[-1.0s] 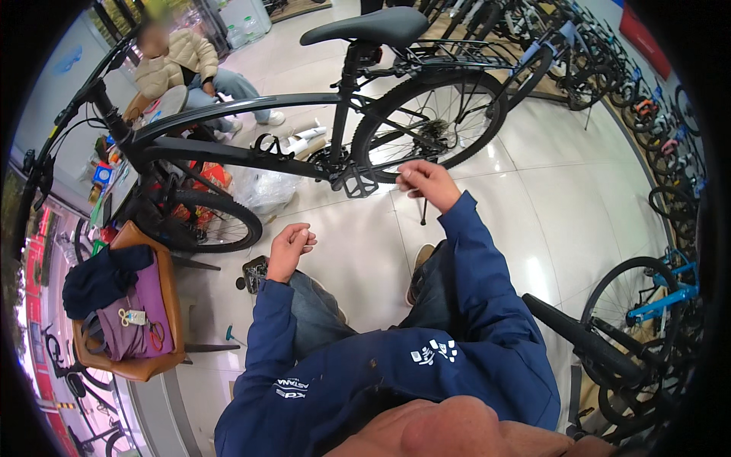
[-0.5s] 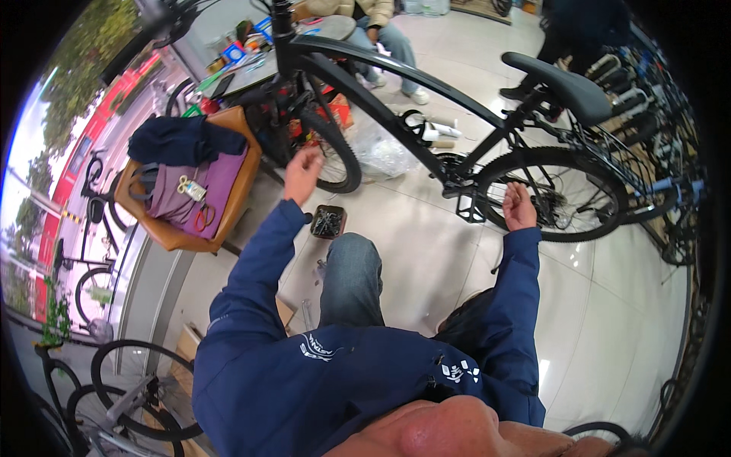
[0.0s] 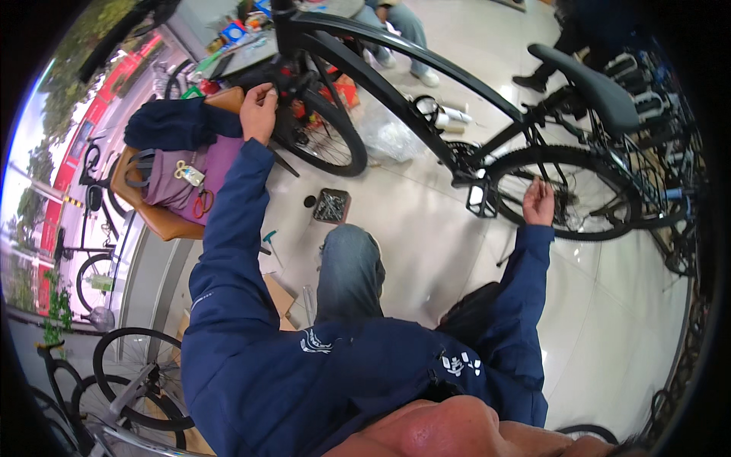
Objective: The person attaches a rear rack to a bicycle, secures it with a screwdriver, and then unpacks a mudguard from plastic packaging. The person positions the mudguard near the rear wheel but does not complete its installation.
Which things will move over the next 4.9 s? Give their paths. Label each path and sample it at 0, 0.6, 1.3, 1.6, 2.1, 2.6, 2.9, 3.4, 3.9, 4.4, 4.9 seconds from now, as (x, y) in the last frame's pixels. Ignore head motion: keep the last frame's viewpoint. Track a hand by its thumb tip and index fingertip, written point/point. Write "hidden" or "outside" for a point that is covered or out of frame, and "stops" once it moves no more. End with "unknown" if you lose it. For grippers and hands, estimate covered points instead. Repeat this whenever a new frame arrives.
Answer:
black plastic mudguard: hidden hidden (343, 276) (339, 271) (319, 239) (409, 180) (434, 179) (445, 184) (411, 187) (435, 181) (482, 199)
clear plastic packaging sleeve: hidden hidden (343, 276) (337, 268) (318, 235) (406, 178) (431, 177) (451, 181) (405, 179) (435, 190) (447, 197)
left hand: (272, 92)/(271, 90) (315, 196)/(321, 190) (331, 321)/(321, 321) (347, 278)/(330, 284) (327, 261)/(317, 254) (389, 189)/(402, 186) (421, 196)/(438, 190) (431, 205)/(435, 192) (414, 180)/(428, 165) (448, 217)/(450, 200) (417, 211)/(424, 184)
right hand: (547, 183)/(538, 181) (546, 205)/(542, 203) (537, 279)/(536, 277) (532, 279)/(531, 280) (516, 267)/(515, 264) (454, 204)/(461, 193) (481, 200)/(475, 196) (467, 227)/(486, 193) (439, 239)/(441, 209) (429, 243)/(442, 207) (535, 197)/(524, 196)

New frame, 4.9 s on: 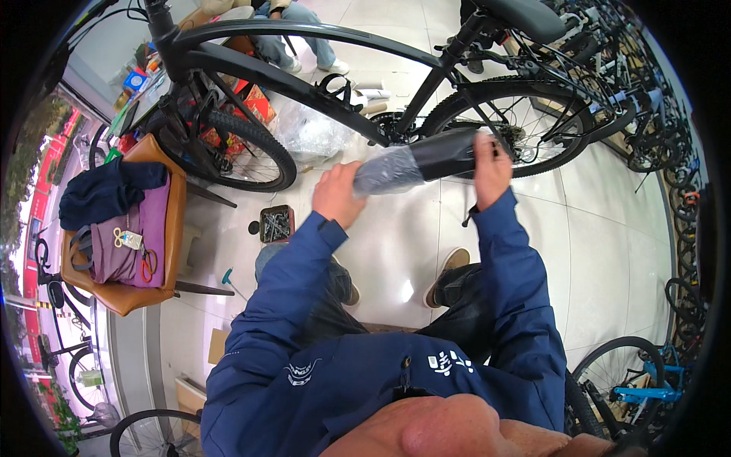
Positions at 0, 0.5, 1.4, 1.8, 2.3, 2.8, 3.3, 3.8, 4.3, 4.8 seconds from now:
black plastic mudguard: (425, 161) (449, 172) (422, 201) (384, 242) (377, 224) (358, 198) (349, 197) (342, 222) (494, 151) (494, 147)
clear plastic packaging sleeve: (387, 173) (298, 176) hidden hidden hidden hidden hidden hidden hidden hidden
left hand: (360, 197)/(357, 166) (292, 188)/(285, 186) (358, 184)/(352, 165) (405, 230)/(395, 205) (378, 205)/(374, 195) (353, 183)/(351, 171) (308, 190)/(312, 160) (283, 257)/(282, 227) (292, 340)/(295, 342) (355, 367)/(355, 368)
right hand: (480, 137)/(469, 141) (488, 141)/(483, 146) (422, 190)/(426, 186) (465, 203)/(467, 178) (481, 352)/(479, 353) (417, 382)/(418, 384) (499, 317)/(505, 312) (378, 256)/(375, 204) (449, 192)/(461, 154) (457, 179)/(467, 151)

